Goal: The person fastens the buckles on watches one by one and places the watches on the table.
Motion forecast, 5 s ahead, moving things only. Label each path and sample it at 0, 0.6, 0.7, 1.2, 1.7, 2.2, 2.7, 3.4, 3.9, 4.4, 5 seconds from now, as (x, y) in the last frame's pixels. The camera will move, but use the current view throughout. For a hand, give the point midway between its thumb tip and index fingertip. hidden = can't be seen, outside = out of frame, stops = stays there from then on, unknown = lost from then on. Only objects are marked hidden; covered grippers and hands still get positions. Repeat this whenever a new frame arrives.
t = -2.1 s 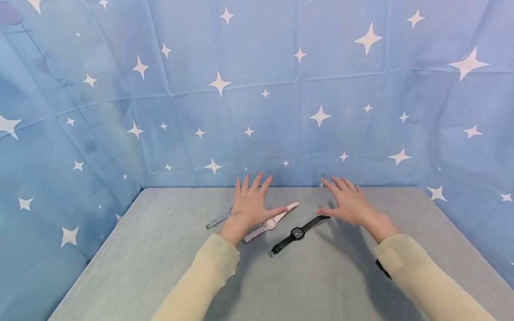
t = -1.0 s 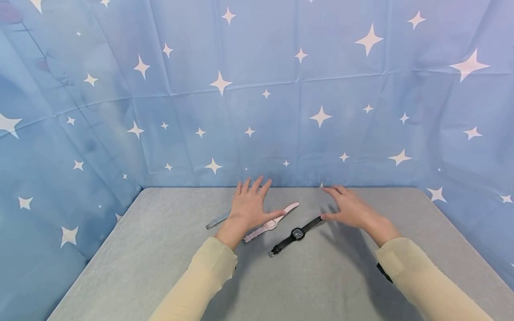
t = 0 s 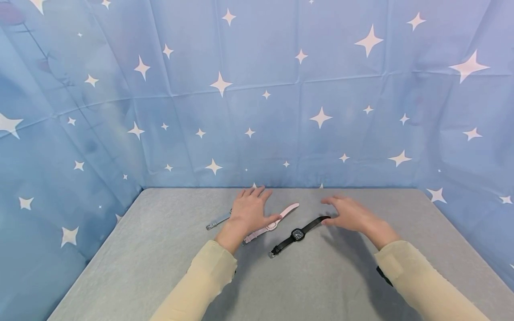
left hand: (283, 204) (282, 206) (281, 207) (281, 211) (282, 215) (284, 220) (286, 225) (291, 231) (296, 237) stops
right hand: (327, 212) (328, 217) (328, 218) (328, 220) stops

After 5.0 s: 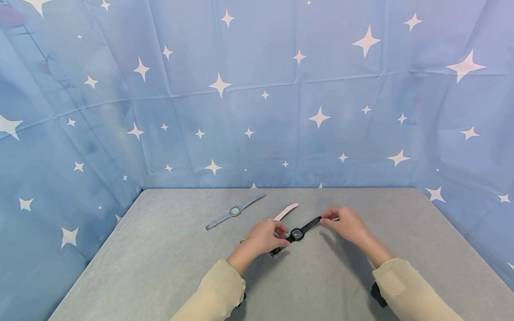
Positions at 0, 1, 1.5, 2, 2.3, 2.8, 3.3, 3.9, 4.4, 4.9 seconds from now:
left hand: (295, 240) (292, 243) (292, 245) (293, 245) (294, 246) (294, 248) stops

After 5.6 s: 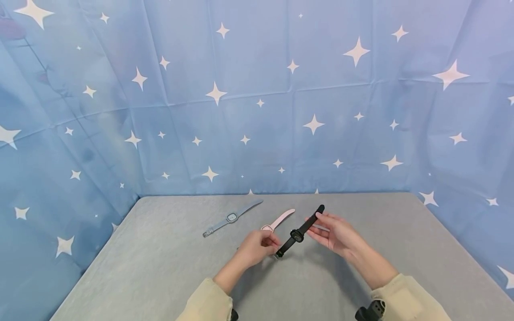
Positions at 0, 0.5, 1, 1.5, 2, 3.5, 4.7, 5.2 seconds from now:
left hand: (285, 249) (288, 252) (294, 253) (297, 251) (297, 248) (282, 233) (271, 219) (271, 217)
right hand: (320, 215) (318, 211) (318, 210) (315, 210) (313, 210) (307, 214) (313, 214) (312, 215)

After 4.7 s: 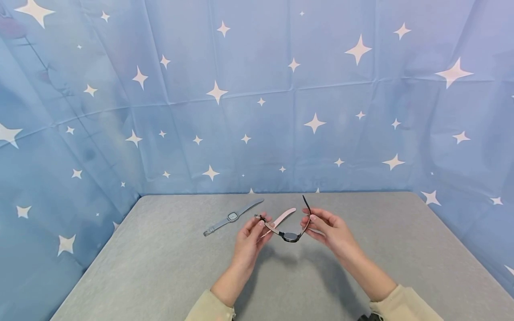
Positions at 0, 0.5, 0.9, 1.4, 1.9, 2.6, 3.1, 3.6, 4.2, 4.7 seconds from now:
black wristwatch: (291, 237) (291, 238) (291, 237) (292, 237) (292, 239) (291, 241) (290, 244) (290, 247) stops
left hand: (272, 219) (271, 217) (273, 214) (276, 213) (279, 214) (282, 216) (286, 218) stops
right hand: (314, 214) (313, 215) (312, 214) (312, 217) (310, 219) (304, 222) (302, 224) (299, 225) stops

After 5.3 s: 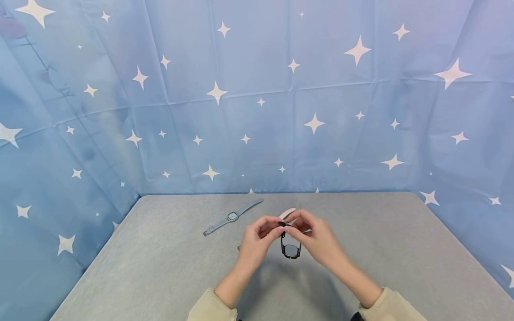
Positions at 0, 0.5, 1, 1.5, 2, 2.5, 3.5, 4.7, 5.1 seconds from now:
black wristwatch: (292, 251) (294, 251) (294, 249) (293, 250) (291, 253) (293, 252) (285, 253) (277, 256) (277, 256)
left hand: (291, 225) (290, 225) (286, 222) (284, 220) (286, 222) (285, 221) (294, 236) stops
right hand: (291, 226) (298, 230) (300, 231) (302, 235) (299, 237) (300, 238) (298, 236) (301, 231) (301, 232)

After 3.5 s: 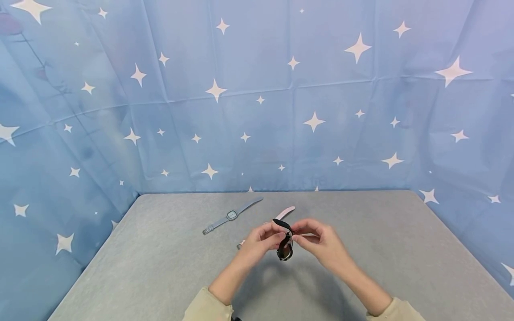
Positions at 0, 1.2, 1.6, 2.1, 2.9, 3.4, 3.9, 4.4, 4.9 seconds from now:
black wristwatch: (284, 252) (276, 254) (277, 254) (276, 255) (274, 256) (274, 257) (275, 258) (278, 256) (278, 256)

